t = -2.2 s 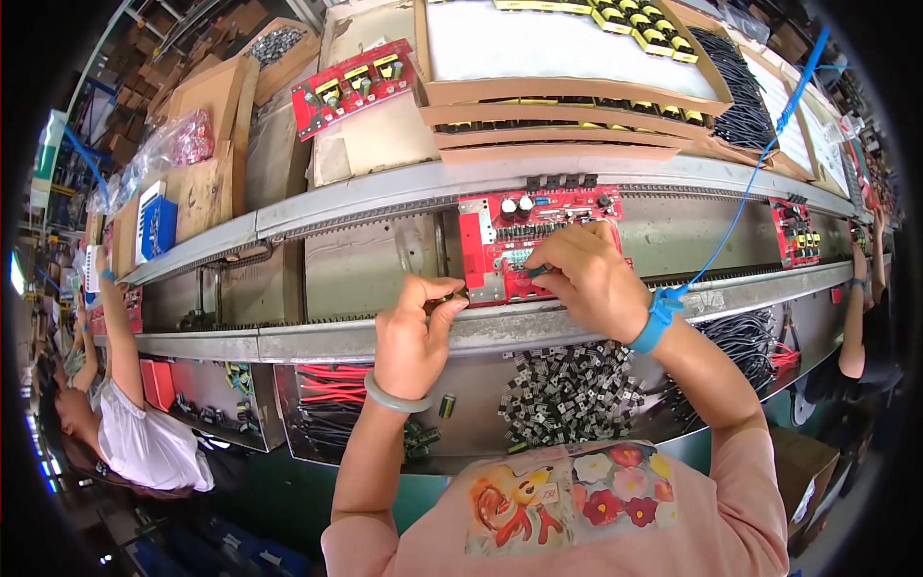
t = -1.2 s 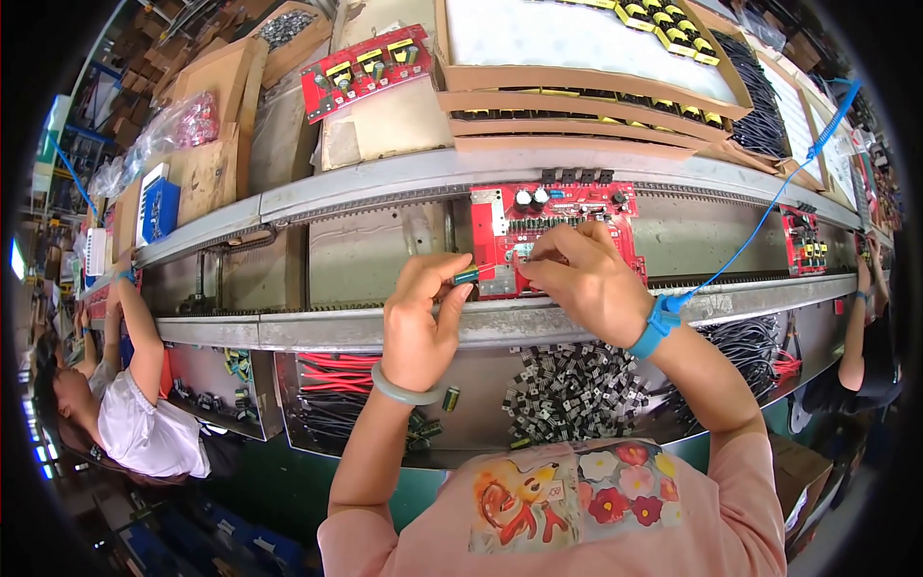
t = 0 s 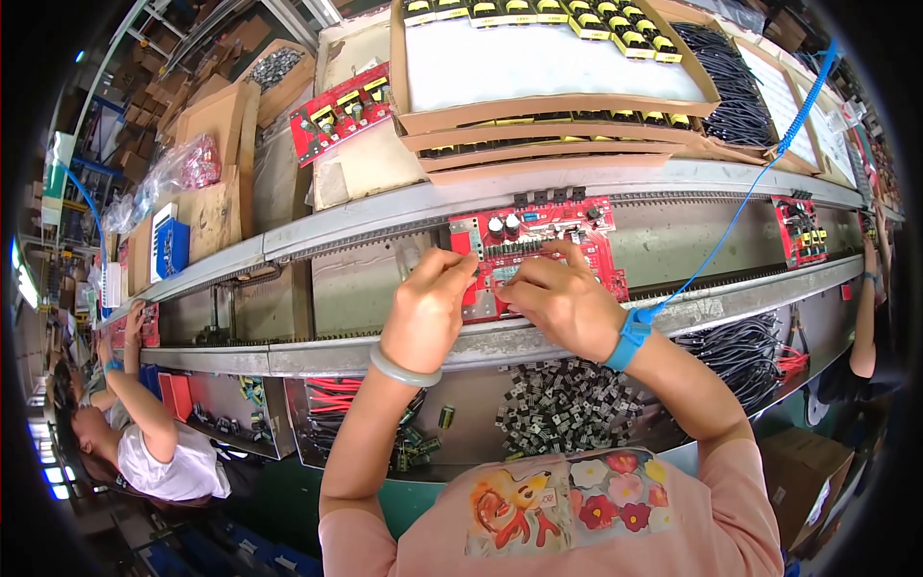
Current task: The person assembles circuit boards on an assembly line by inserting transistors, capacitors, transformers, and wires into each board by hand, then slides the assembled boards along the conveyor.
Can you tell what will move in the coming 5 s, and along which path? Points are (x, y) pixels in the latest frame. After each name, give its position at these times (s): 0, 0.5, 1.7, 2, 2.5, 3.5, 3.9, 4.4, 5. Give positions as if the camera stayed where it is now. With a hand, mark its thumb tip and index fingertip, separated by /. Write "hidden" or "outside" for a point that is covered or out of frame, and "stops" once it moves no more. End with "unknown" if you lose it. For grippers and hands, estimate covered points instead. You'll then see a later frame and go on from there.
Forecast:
green capacitor: (475, 268) (477, 266) (504, 288) (512, 294) stops
yellow and black transformer: hidden hidden hidden hidden hidden (463, 121) (508, 259) (510, 273) (509, 271)
yellow and black transformer: hidden hidden hidden hidden hidden hidden (734, 56) (670, 169) (594, 230)
yellow and black transformer: hidden hidden hidden hidden hidden hidden (734, 88) (686, 214) (641, 237)
left hand: (464, 278)/(475, 253) (472, 272)/(475, 252) (483, 276)/(483, 252) (482, 278)/(464, 227) (480, 169)/(477, 148) (450, 118)/(450, 79) (491, 276)/(511, 239) (491, 289)/(512, 259) (491, 285)/(516, 264)
right hand: (523, 306)/(507, 296) (519, 307)/(507, 296) (518, 290)/(518, 254) (658, 91)/(646, 62) (641, 68)/(608, 54) (661, 63)/(621, 33) (750, 67)/(724, 44) (689, 170)/(658, 146) (602, 257)/(600, 215)

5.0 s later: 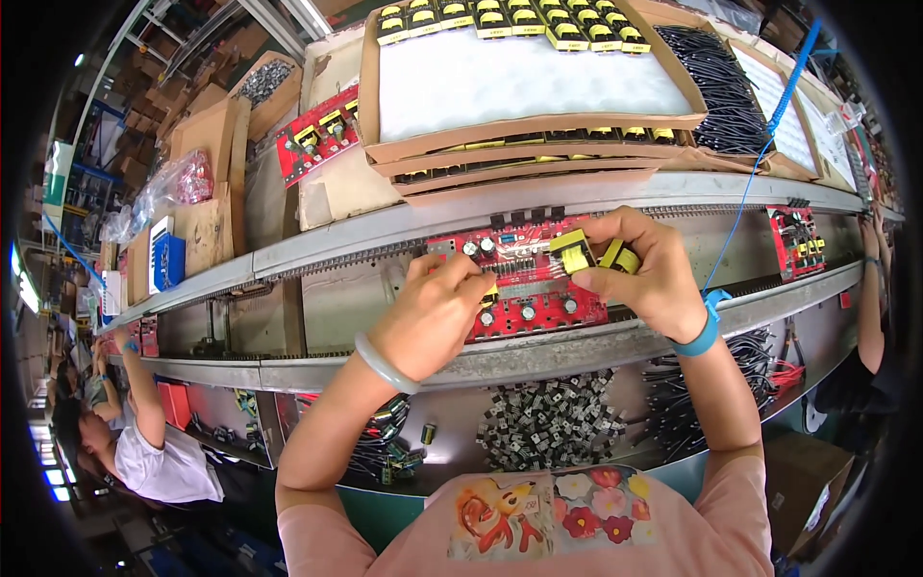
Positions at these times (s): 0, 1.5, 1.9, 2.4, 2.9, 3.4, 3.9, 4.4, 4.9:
yellow and black transformer: (571, 252) (521, 288) (519, 284) (527, 286) stops
yellow and black transformer: (620, 260) hidden hidden (582, 269) (568, 279) stops
red wire: hidden hidden hidden hidden hidden hidden (344, 421) (326, 438) (324, 367)
left hand: (469, 307)/(494, 286) (482, 311)/(497, 280) (487, 305)/(500, 279) (472, 310)/(494, 279) (316, 419)/(319, 407) (318, 433)/(314, 423) (302, 434)/(304, 427) (274, 456)/(286, 445) (380, 387)/(357, 372)
right hand: (579, 281)/(578, 236) (546, 299)/(531, 281) (556, 298)/(528, 276) (580, 293)/(568, 242) (592, 285)/(568, 264) (586, 287)/(559, 271) (592, 283)/(561, 271) (590, 284)/(561, 265) (726, 377)/(726, 366)

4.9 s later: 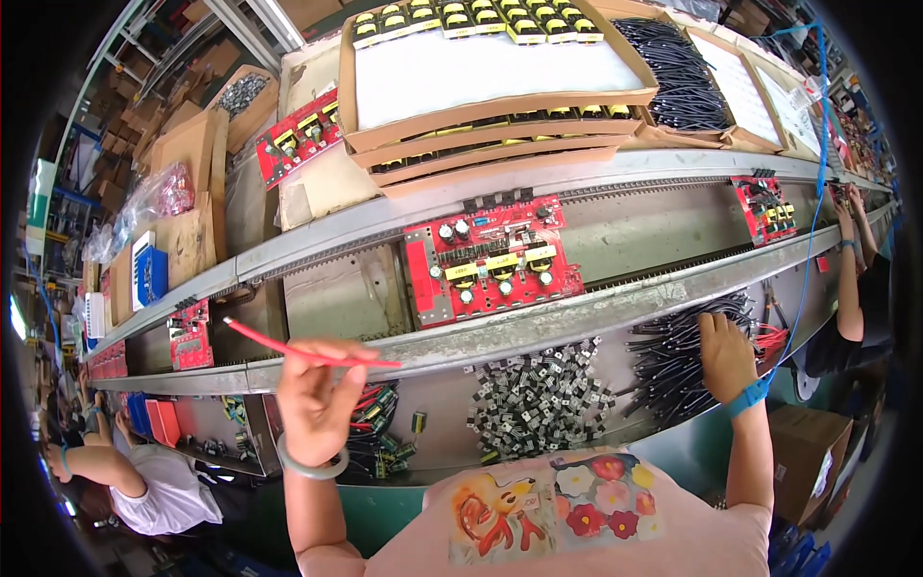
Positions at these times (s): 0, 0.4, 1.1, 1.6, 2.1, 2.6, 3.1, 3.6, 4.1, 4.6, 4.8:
red wire: (306, 355) (406, 301) (430, 270) (440, 276) (439, 280) (515, 309) (515, 309) (519, 310) (425, 251) (430, 261) (429, 264)
black wire: hidden hidden (715, 255) (501, 244) (494, 248) (469, 256) (469, 255) (465, 269) hidden hidden hidden
left hand: (361, 374)/(338, 358) (442, 310)/(441, 299) (457, 291)/(452, 283) (459, 289)/(455, 279) (444, 285)/(471, 250) (406, 255)/(424, 226) (412, 236)/(421, 229) (415, 247)/(425, 240) (403, 243)/(412, 223) (407, 250)/(418, 237) (410, 253)/(417, 244)
right hand: (707, 342)/(705, 331) (731, 344)/(727, 336) (717, 317)/(717, 303) (538, 286)/(544, 269) (533, 289)/(538, 274) (518, 281)/(525, 274) (517, 282)/(525, 276) (522, 307)/(520, 284) (457, 289)/(471, 278) stops

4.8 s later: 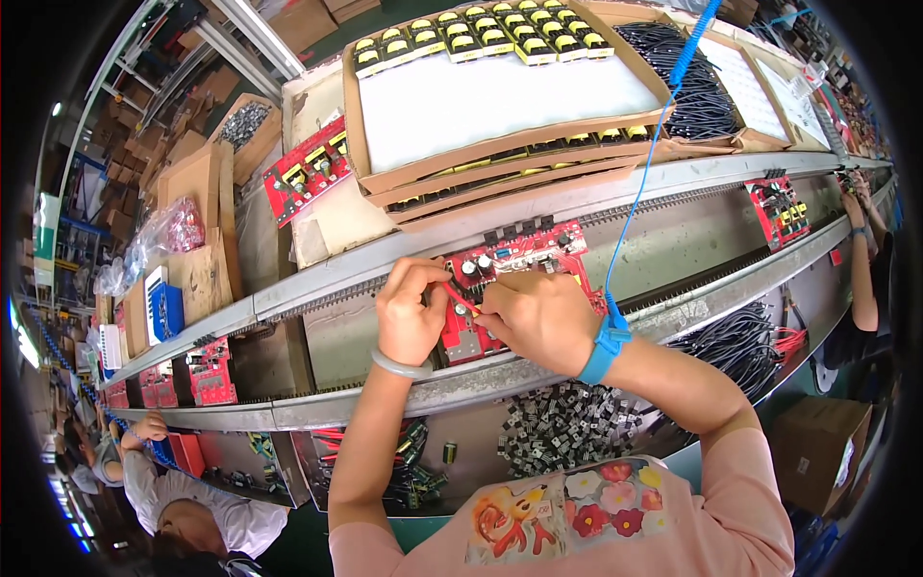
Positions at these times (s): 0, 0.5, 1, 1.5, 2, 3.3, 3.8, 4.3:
red circuit board: (516, 290) (516, 290) (516, 290) (514, 286) (642, 246) (746, 215) (770, 208) (775, 206)
left hand: (437, 284)/(444, 275) (432, 284)/(439, 276) (431, 277)/(444, 269) (420, 277)/(432, 265) (404, 271)/(410, 264) (415, 276)/(423, 275) stops
right hand: (485, 320)/(499, 311) (484, 326)/(497, 312) (480, 319)/(496, 314) (428, 382)/(425, 359) (556, 328)/(568, 310) (701, 251)/(709, 241) (737, 238)/(740, 228) (737, 222)/(740, 219)

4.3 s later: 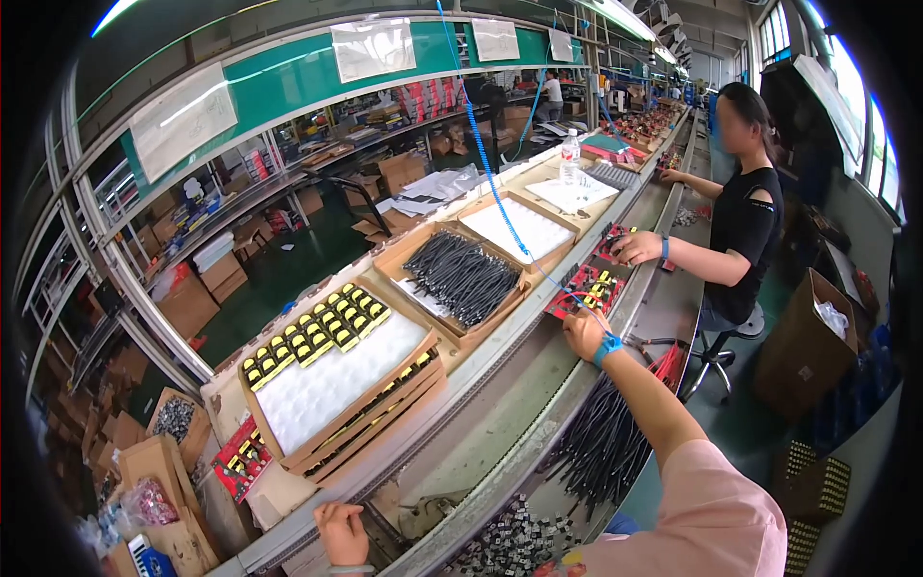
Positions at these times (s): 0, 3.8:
red circuit board: (588, 293) (591, 261)
left hand: (353, 516)/(358, 513) (297, 565)/(292, 576)
right hand: (566, 334)/(568, 330) (589, 277)/(593, 271)

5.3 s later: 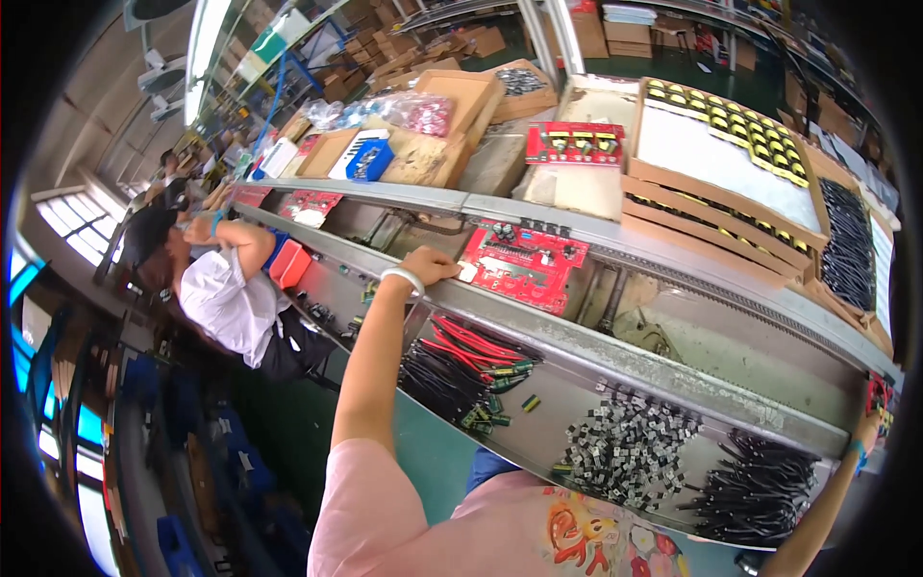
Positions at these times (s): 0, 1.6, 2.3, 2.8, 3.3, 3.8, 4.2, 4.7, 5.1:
red circuit board: (521, 267) (662, 301) (656, 309) (653, 299) (653, 304) (653, 302) (662, 310) stops
left hand: (457, 269)/(453, 274) (604, 305)/(566, 295) (592, 319)/(558, 320) (595, 306)/(551, 312) (584, 309)/(540, 314) (582, 309)/(534, 317) (570, 301)/(553, 301) (568, 451)/(625, 414) (575, 430)/(603, 417)
right hand: (865, 406)/(870, 415) (869, 400)/(876, 398) (863, 423)/(870, 420) (863, 406)/(867, 409) (859, 412)/(861, 416) (858, 414)/(860, 418) (853, 428)/(860, 427) (625, 472)/(636, 432) (622, 437)/(623, 427)

